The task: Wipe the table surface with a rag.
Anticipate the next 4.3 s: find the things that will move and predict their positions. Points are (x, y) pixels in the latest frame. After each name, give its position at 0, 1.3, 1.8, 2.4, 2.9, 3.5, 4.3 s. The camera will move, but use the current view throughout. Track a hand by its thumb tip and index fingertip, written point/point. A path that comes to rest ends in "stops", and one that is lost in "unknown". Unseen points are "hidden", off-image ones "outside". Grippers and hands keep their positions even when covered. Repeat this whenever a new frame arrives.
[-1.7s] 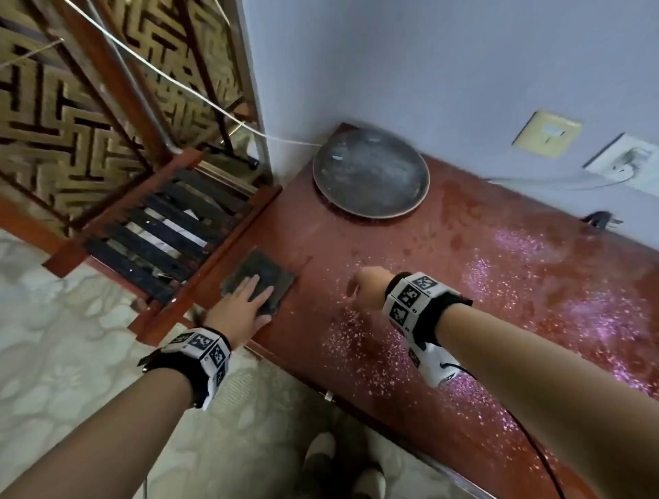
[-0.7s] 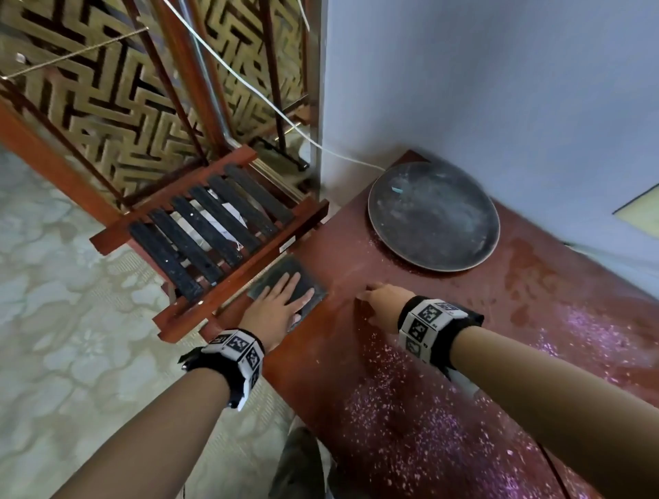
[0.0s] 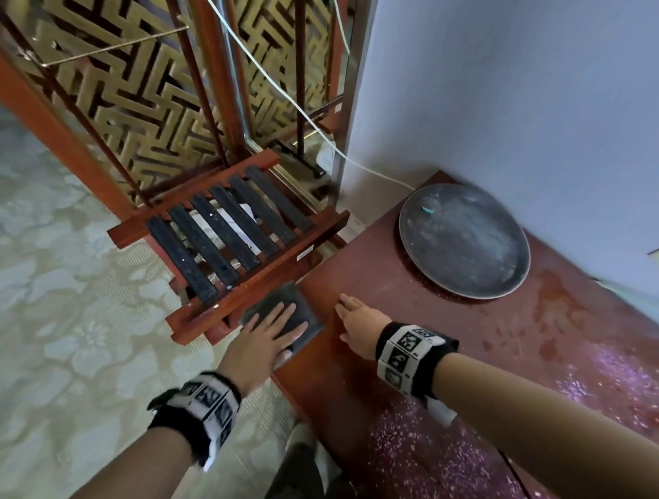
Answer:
dark grey-green rag: (283, 316) (359, 289) (364, 268) (371, 264) (372, 300) (398, 288) (367, 321)
left hand: (289, 347)/(299, 322) (328, 332)/(319, 274) (322, 336)/(330, 263) (324, 330)/(331, 259) (325, 336)/(333, 263) (326, 336)/(335, 273) (321, 362)/(336, 295)
right hand: (342, 331)/(337, 298) (349, 309)/(339, 278) (366, 286)/(350, 259) (368, 288)/(355, 256) (372, 325)/(353, 293) (400, 309)/(389, 274) (370, 353)/(350, 317)

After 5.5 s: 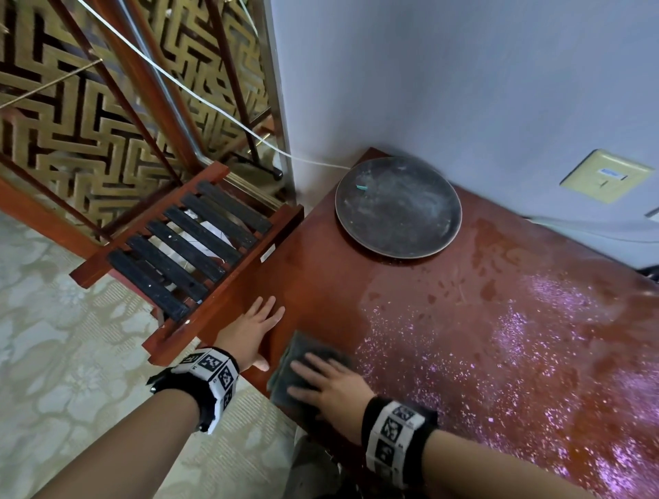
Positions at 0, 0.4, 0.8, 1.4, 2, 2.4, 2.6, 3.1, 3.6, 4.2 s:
dark grey-green rag: (306, 374) (347, 314) (379, 291) (397, 289) (420, 278) (381, 281) (394, 294) stops
round dark metal tray: (398, 207) (398, 207) (398, 207) (398, 207) (398, 207) (398, 207) (398, 207) (397, 210) (397, 211) (439, 231)
left hand: (269, 365)/(285, 301) (303, 365)/(319, 297) (305, 360)/(322, 292) (311, 352)/(330, 285) (323, 301)/(351, 256) (337, 265)/(348, 245) (354, 222)/(347, 216) (352, 221)/(338, 210) (362, 232)/(347, 182) (401, 244)/(393, 189)
right hand: (314, 409)/(286, 381) (345, 349)/(324, 319) (373, 316)/(356, 285) (396, 310)/(380, 278) (404, 292)/(403, 259) (367, 295)/(367, 259) (383, 306)/(381, 271) (437, 250)/(474, 234) (420, 242)/(462, 200) (465, 267)/(516, 225)

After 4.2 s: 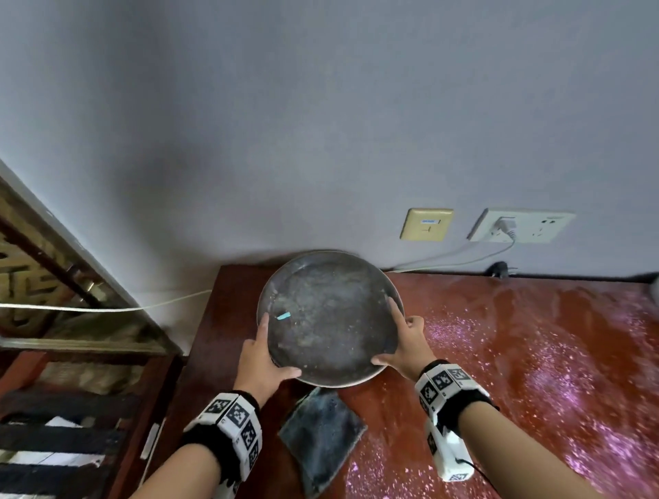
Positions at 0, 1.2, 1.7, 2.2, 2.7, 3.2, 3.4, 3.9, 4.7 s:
dark grey-green rag: (321, 435) hidden (323, 417) (282, 432) (259, 367) (259, 333) (232, 403) (244, 343) (247, 287)
round dark metal tray: (331, 318) (462, 365) (478, 342) stops
left hand: (300, 370)/(264, 312) (419, 387)/(404, 328) (226, 381)/(231, 352) (221, 418)/(199, 372) (220, 414)/(198, 353) (219, 413)/(198, 349) (213, 407)/(199, 348) (216, 411)/(200, 346) (223, 392)/(231, 319)
right hand: (372, 360)/(391, 295) (499, 383)/(519, 342) outside/(329, 473) (304, 495)/(290, 451) (273, 393)/(254, 366) (254, 348)/(246, 338) (241, 410)/(209, 403) (252, 366)/(222, 349) (259, 298)/(230, 288)

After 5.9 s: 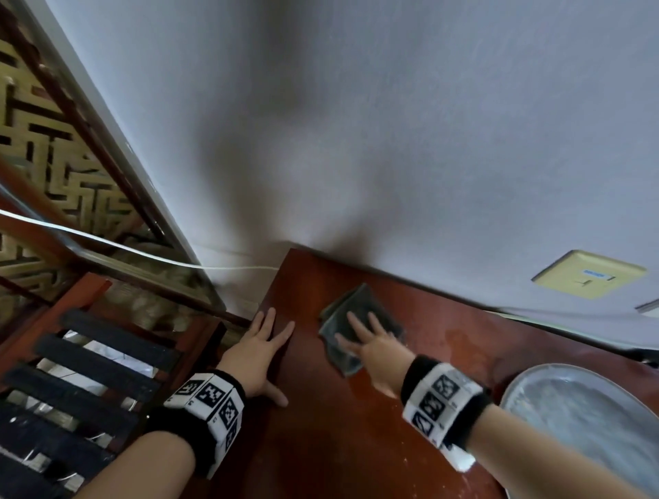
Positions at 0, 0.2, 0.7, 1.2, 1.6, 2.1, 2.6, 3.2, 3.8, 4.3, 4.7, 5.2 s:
dark grey-green rag: (357, 327) (383, 300) (409, 302) (373, 361) (380, 355) (362, 369) (348, 314) (336, 332) (407, 349) (475, 318) (483, 325) (435, 390)
left hand: (280, 405)/(294, 317) (319, 420)/(328, 332) (331, 437)/(339, 345) (332, 437)/(339, 344) (333, 436)/(338, 343) (325, 433)/(324, 338) (306, 434)/(276, 351) (283, 443)/(263, 356) (285, 445)/(267, 358) (284, 446)/(268, 360) (334, 448)/(333, 362) (331, 474)/(346, 386)
right hand: (375, 356)/(334, 329) (385, 330)/(363, 314) (406, 334)/(390, 325) (395, 385)/(354, 364) (402, 383)/(360, 360) (400, 385)/(350, 373) (363, 341)/(326, 316) (375, 346)/(328, 339) (422, 377)/(382, 352) (484, 346)/(459, 312) (496, 356)/(462, 326) (463, 426)/(414, 394)

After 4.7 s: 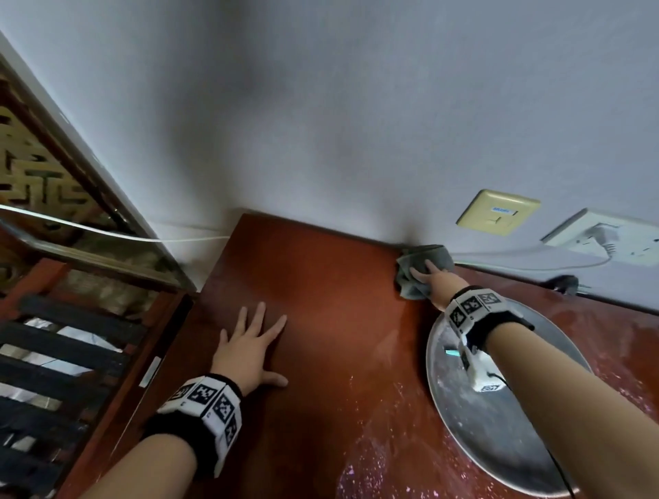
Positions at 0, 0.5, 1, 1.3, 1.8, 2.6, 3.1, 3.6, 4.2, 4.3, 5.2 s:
dark grey-green rag: (422, 271) (378, 328) (373, 408) (388, 445) (388, 445) (388, 445) (388, 445) (388, 445) (392, 445) (394, 447) (446, 380)
round dark metal tray: (510, 396) (510, 396) (510, 396) (510, 396) (514, 395) (488, 368) (351, 317) (300, 300) stops
left hand: (287, 381)/(285, 311) (284, 402)/(296, 329) (301, 403)/(316, 343) (397, 405)/(408, 336) (450, 409)/(453, 328) (412, 392)/(424, 302) (285, 366)/(276, 275) (238, 348)/(230, 275) (385, 489)/(405, 439) (389, 489)/(405, 441) (466, 406)/(466, 372)
right hand: (430, 294)/(403, 272) (397, 350)/(357, 331) (404, 448)/(356, 422) (475, 427)/(489, 354) (562, 467)/(596, 387) (539, 435)/(567, 343) (403, 357)/(413, 273) (346, 323)/(362, 254) (426, 456)/(426, 377) (435, 494)/(431, 410) (534, 465)/(504, 407)

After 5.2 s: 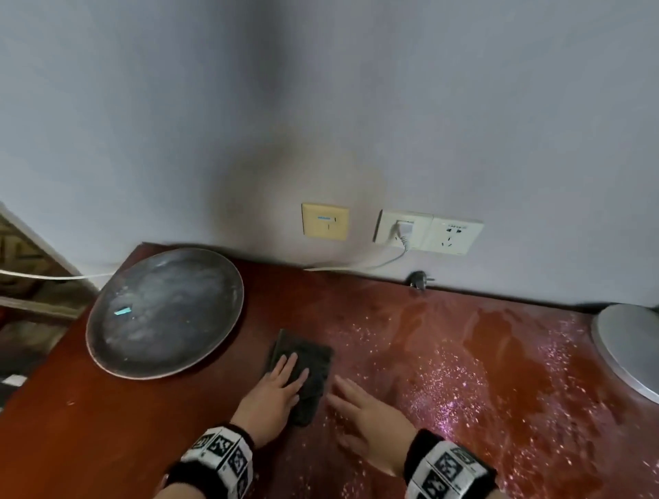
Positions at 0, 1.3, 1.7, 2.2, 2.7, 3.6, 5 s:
dark grey-green rag: (301, 372) (327, 299) (339, 303) (366, 297) (353, 316) (392, 306) (358, 328)
left hand: (300, 391)/(311, 362) (314, 317)/(309, 278) (303, 343)/(297, 286) (306, 344)/(297, 289) (306, 345)/(297, 289) (306, 348)/(299, 292) (295, 371)/(297, 318)
right hand: (338, 432)/(320, 384) (349, 319)/(328, 289) (327, 307)/(321, 280) (352, 298)/(346, 273) (345, 326)/(332, 299) (380, 317)/(369, 287) (349, 347)/(331, 316)

